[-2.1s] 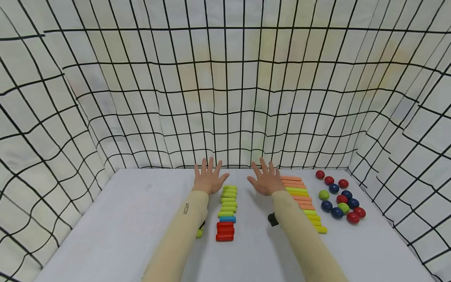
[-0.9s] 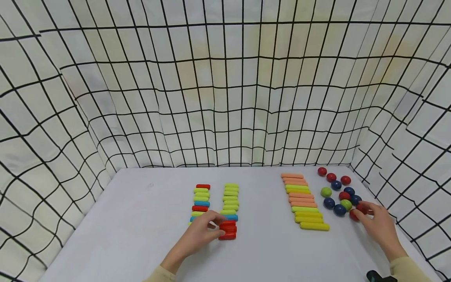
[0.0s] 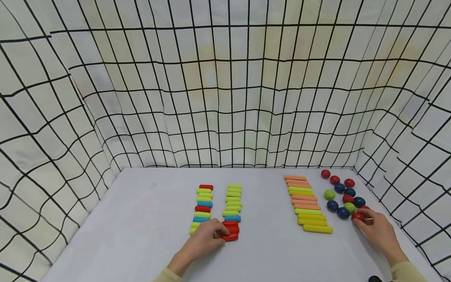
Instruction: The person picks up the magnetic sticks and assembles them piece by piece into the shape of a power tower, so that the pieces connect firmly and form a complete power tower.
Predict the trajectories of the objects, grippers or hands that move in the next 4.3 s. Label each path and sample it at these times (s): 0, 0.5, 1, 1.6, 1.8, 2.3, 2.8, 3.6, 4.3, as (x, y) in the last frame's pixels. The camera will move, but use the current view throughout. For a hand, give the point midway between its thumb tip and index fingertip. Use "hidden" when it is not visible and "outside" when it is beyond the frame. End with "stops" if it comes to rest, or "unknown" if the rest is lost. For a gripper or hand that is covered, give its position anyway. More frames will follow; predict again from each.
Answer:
short red magnetic stick: (230, 237) (233, 238) (251, 211) (256, 214) (257, 221) (269, 220) (266, 220) (267, 221) (272, 218)
red magnetic ball: (358, 218) (347, 201) (280, 208) (269, 212) (268, 227) (267, 233) (262, 232) (262, 232) (262, 226)
dark blue magnetic ball: (343, 213) (343, 213) (343, 213) (343, 213) (343, 213) (343, 213) (343, 213) (343, 212) (298, 211)
left hand: (219, 239) (221, 238) (238, 211) (242, 211) (242, 213) (250, 227) (254, 230) (255, 231) (255, 223)
right hand: (346, 214) (336, 198) (270, 204) (258, 210) (256, 223) (258, 231) (292, 204) (332, 211) (289, 207)

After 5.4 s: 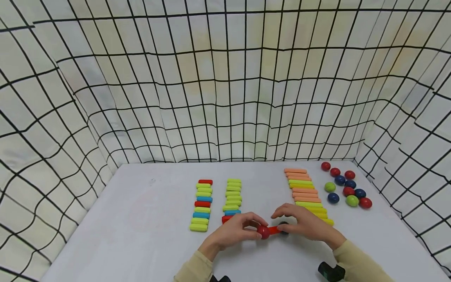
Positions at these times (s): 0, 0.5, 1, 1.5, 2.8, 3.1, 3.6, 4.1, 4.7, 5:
short red magnetic stick: (273, 230) (273, 221) (273, 215) (273, 217) (270, 213) (268, 215) (261, 210) stops
red magnetic ball: (263, 233) (265, 212) (268, 206) (268, 208) (260, 207) (256, 219) (254, 219) stops
dark blue magnetic ball: (284, 228) (286, 236) (282, 233) (284, 235) (284, 226) (278, 216) (268, 201) stops
short red magnetic stick: (232, 227) (232, 227) (233, 225) (235, 227) (256, 215) (263, 234) (267, 229) stops
left hand: (255, 228) (230, 213) (226, 225) (226, 224) (246, 215) (250, 217) (248, 219) (251, 225) stops
right hand: (265, 222) (263, 223) (263, 219) (264, 220) (262, 214) (259, 215) (278, 193) (326, 192) (325, 196) (322, 195)

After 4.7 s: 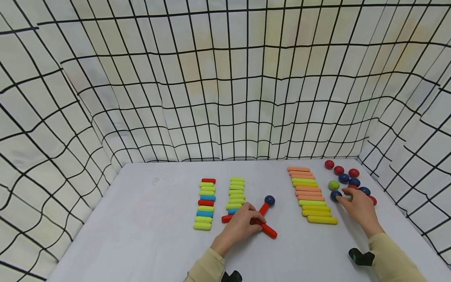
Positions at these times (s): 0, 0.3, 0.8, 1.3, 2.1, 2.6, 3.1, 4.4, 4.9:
short red magnetic stick: (264, 209) (264, 209) (264, 209) (264, 209) (269, 217) (268, 216) (277, 225) (279, 216) (279, 227)
red magnetic ball: (256, 220) (256, 220) (256, 220) (256, 220) (257, 223) (259, 217) (268, 219) (283, 231) (279, 239)
dark blue magnetic ball: (270, 201) (269, 200) (270, 200) (269, 200) (280, 212) (288, 226) (296, 240) (274, 204) (276, 211)
dark blue magnetic ball: (336, 196) (336, 196) (305, 220) (285, 235) (277, 250) (268, 248) (254, 244) (255, 231) (253, 220)
short red magnetic stick: (227, 219) (227, 219) (227, 219) (227, 219) (230, 219) (232, 219) (236, 222) (262, 206) (264, 214)
left hand: (254, 225) (254, 224) (254, 223) (254, 222) (245, 217) (222, 221) (227, 222) (249, 230) (245, 220)
right hand: (329, 194) (326, 193) (295, 216) (275, 232) (265, 216) (260, 216) (257, 220) (264, 208) (257, 214)

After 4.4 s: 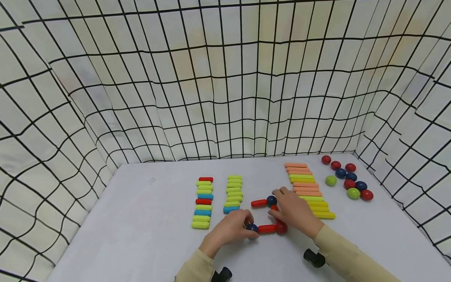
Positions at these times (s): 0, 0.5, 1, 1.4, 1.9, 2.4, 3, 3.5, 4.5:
short red magnetic stick: (276, 213) (277, 224) (274, 226) (273, 224) (275, 217) (275, 217) (271, 216) (270, 211) (263, 205)
red magnetic ball: (281, 228) (277, 236) (271, 238) (269, 234) (267, 228) (267, 228) (265, 229) (261, 219) (253, 196)
dark blue magnetic ball: (272, 201) (273, 209) (276, 209) (276, 207) (283, 205) (283, 206) (276, 204) (280, 201) (273, 214)
short red magnetic stick: (267, 230) (264, 227) (261, 226) (261, 222) (262, 214) (261, 214) (257, 217) (257, 207) (265, 193)
dark blue magnetic ball: (252, 230) (251, 218) (251, 213) (253, 209) (256, 202) (255, 202) (249, 205) (254, 195) (277, 191)
short red magnetic stick: (259, 204) (262, 212) (263, 212) (265, 208) (269, 204) (269, 204) (263, 205) (267, 198) (276, 202)
short blue magnetic stick: (231, 210) (231, 210) (231, 210) (231, 210) (231, 210) (234, 211) (249, 194) (254, 185) (279, 182)
short lime magnetic stick: (232, 204) (232, 204) hidden hidden hidden hidden hidden (234, 199) (241, 195)
left hand: (247, 228) (243, 218) (242, 212) (240, 206) (228, 207) (226, 213) (240, 195) (230, 197) (234, 195)
right hand: (262, 206) (254, 212) (255, 211) (256, 209) (265, 202) (272, 205) (266, 202) (269, 201) (268, 189)

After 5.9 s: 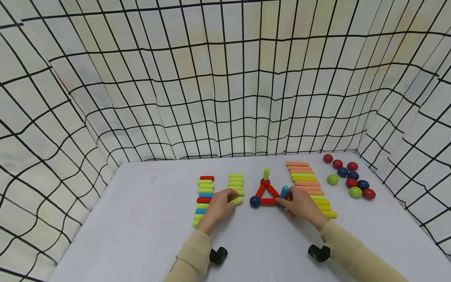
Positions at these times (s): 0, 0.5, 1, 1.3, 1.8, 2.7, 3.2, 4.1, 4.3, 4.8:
short red magnetic stick: (260, 192) (259, 191) (259, 191) (259, 191) (257, 205) (258, 208) (259, 211) (260, 211) stops
red magnetic ball: (265, 183) (266, 182) (262, 183) (261, 185) (255, 194) (252, 197) (251, 201) (252, 201) stops
dark blue magnetic ball: (255, 201) (254, 201) (252, 203) (256, 207) (262, 219) (265, 221) (269, 223) (270, 224) (272, 224) (275, 222)
short red magnetic stick: (273, 191) (273, 192) (270, 192) (271, 192) (267, 198) stops
short lime magnetic stick: (266, 174) (266, 174) (264, 174) (262, 176) (254, 185) (251, 187) (250, 192) (251, 192) stops
short lime magnetic stick: (237, 201) (247, 192) (253, 194) (257, 198) (262, 210) (266, 212) (270, 214) (271, 214) (274, 215) (277, 212)
lime green magnetic ball: (355, 192) (355, 192) (355, 192) (355, 192) (355, 192) (355, 192) (355, 192) (327, 179) (303, 180) (283, 176)
left hand: (228, 199) (239, 191) (246, 192) (239, 190) (231, 187) (236, 196) (237, 200) (245, 197) stops
right hand: (272, 201) (269, 203) (268, 202) (271, 201) (269, 201) (331, 182) (346, 178) (314, 176) (294, 178) (273, 176)

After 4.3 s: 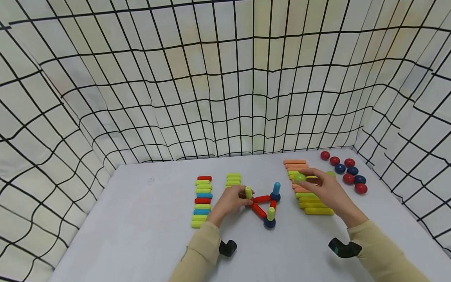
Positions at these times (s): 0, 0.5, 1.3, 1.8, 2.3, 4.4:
short red magnetic stick: (259, 211) (260, 211) (262, 211) (262, 211) (262, 211) (268, 206)
dark blue magnetic ball: (269, 222) (273, 221) (274, 220) (276, 220) (275, 221) (282, 206)
dark blue magnetic ball: (275, 197) (274, 194) (274, 193) (274, 193) (274, 193) (264, 186)
short red magnetic stick: (273, 204) (273, 202) (274, 202) (274, 202) (274, 203) (273, 195)
short blue magnetic stick: (276, 188) (275, 185) (275, 186) (275, 187) (275, 186) (266, 179)
short lime magnetic stick: (248, 193) (249, 194) (250, 194) (250, 194) (250, 193) (255, 199)
short lime magnetic stick: (271, 214) (274, 211) (276, 211) (277, 211) (277, 211) (284, 199)
lime green magnetic ball: (300, 179) (279, 175) (277, 177) (276, 176) (276, 177) (266, 169)
lime green magnetic ball: (330, 175) (330, 175) (330, 175) (329, 175) (282, 198) (286, 189)
right hand: (290, 176) (270, 174) (307, 164) (315, 173) (272, 197) (348, 181)

